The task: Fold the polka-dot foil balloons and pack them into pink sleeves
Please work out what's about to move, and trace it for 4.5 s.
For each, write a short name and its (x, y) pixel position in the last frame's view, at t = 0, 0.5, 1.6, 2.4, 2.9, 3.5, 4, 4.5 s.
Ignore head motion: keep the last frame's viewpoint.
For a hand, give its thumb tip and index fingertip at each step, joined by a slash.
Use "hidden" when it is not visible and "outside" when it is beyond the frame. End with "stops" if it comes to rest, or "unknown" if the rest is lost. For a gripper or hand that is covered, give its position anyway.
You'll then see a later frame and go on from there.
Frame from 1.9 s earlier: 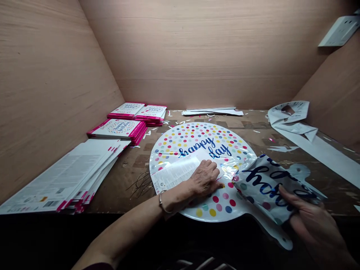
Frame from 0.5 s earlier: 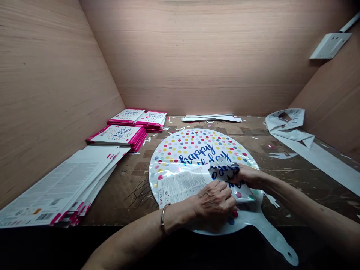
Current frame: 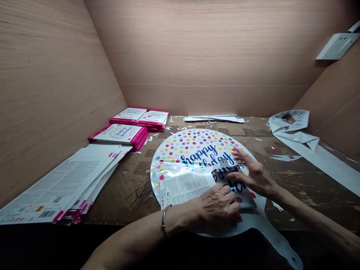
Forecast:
left hand: (242, 221)/(233, 210) (239, 224)/(230, 213) (185, 189)/(180, 170) (215, 196)/(208, 173) (216, 195)/(208, 173) unknown
right hand: (230, 176)/(227, 164) (222, 199)/(218, 200) (203, 192)/(195, 189) (219, 185)/(212, 177) (218, 185)/(211, 180) (218, 185)/(209, 179) (216, 184)/(210, 182) (217, 180)/(214, 180)

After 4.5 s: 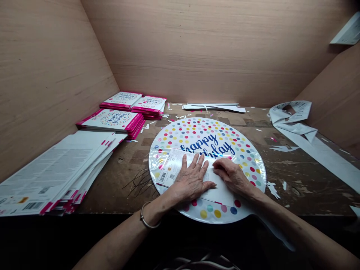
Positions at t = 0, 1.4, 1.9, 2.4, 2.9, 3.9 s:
left hand: (216, 184)/(209, 163) (210, 179)/(209, 164) unknown
right hand: (218, 170)/(215, 169) (217, 171)/(214, 174) (218, 169)/(215, 171) (220, 173)/(214, 173) outside (213, 207)/(209, 212)

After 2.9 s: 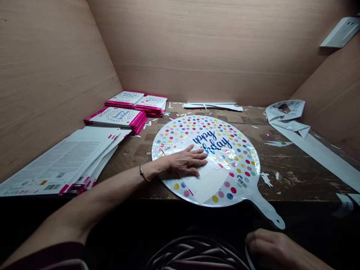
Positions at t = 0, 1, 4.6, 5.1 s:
pink and white card sleeve: (194, 167) (189, 167) (120, 115) (120, 115)
left hand: (201, 175)/(210, 165) (185, 200)/(187, 196) unknown
right hand: (266, 252)/(257, 262) (210, 191)/(207, 196) unknown

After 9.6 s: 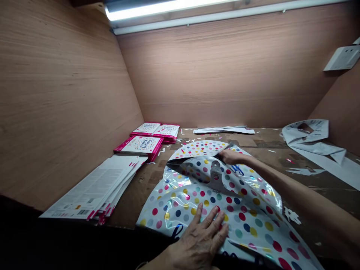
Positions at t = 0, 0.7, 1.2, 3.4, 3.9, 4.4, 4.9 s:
polka-dot foil balloon: (217, 199) (212, 188) (212, 187) (195, 195) (197, 192) (210, 180) (215, 189)
left hand: outside/(231, 228) outside/(233, 220) outside/(232, 221) (211, 221)/(212, 222) (214, 217)/(212, 225) (187, 217)/(185, 208) (205, 241)/(208, 198)
right hand: (225, 161)/(220, 160) (234, 196)/(222, 181) (207, 133)/(207, 130) (172, 185)/(170, 186) (174, 178)/(173, 178) unknown

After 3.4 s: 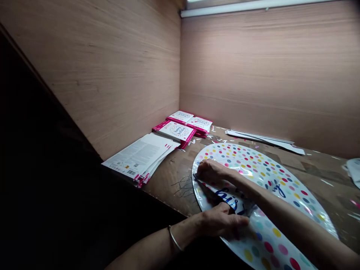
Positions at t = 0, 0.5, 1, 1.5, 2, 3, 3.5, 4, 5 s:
polka-dot foil balloon: (228, 194) (231, 191) (249, 185) (256, 196) (243, 205) (246, 195) (234, 175) (242, 186) (238, 224)
left hand: (252, 227)/(245, 227) (250, 223)/(243, 230) (217, 211)/(214, 202) (233, 241)/(241, 201) (252, 264)/(255, 237) (250, 199)/(242, 195) (227, 164)/(224, 167) (242, 201)/(231, 185) (245, 225)/(238, 219)
right hand: (202, 175)/(199, 175) (204, 169)/(204, 169) unknown

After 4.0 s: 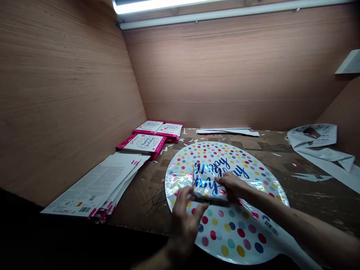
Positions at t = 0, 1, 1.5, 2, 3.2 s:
polka-dot foil balloon: (209, 185) (204, 229) (211, 207) (235, 182) hidden
pink and white card sleeve: (96, 184) (96, 184) (99, 186) (131, 186) (200, 190)
left hand: (205, 203)/(197, 190) (200, 233)/(200, 226) (97, 222)/(94, 201) (108, 229)/(121, 208) (243, 209)/(236, 204)
right hand: (212, 179)/(217, 180) (216, 217)/(199, 203) (216, 202)/(211, 193) (241, 184)/(240, 177) unknown

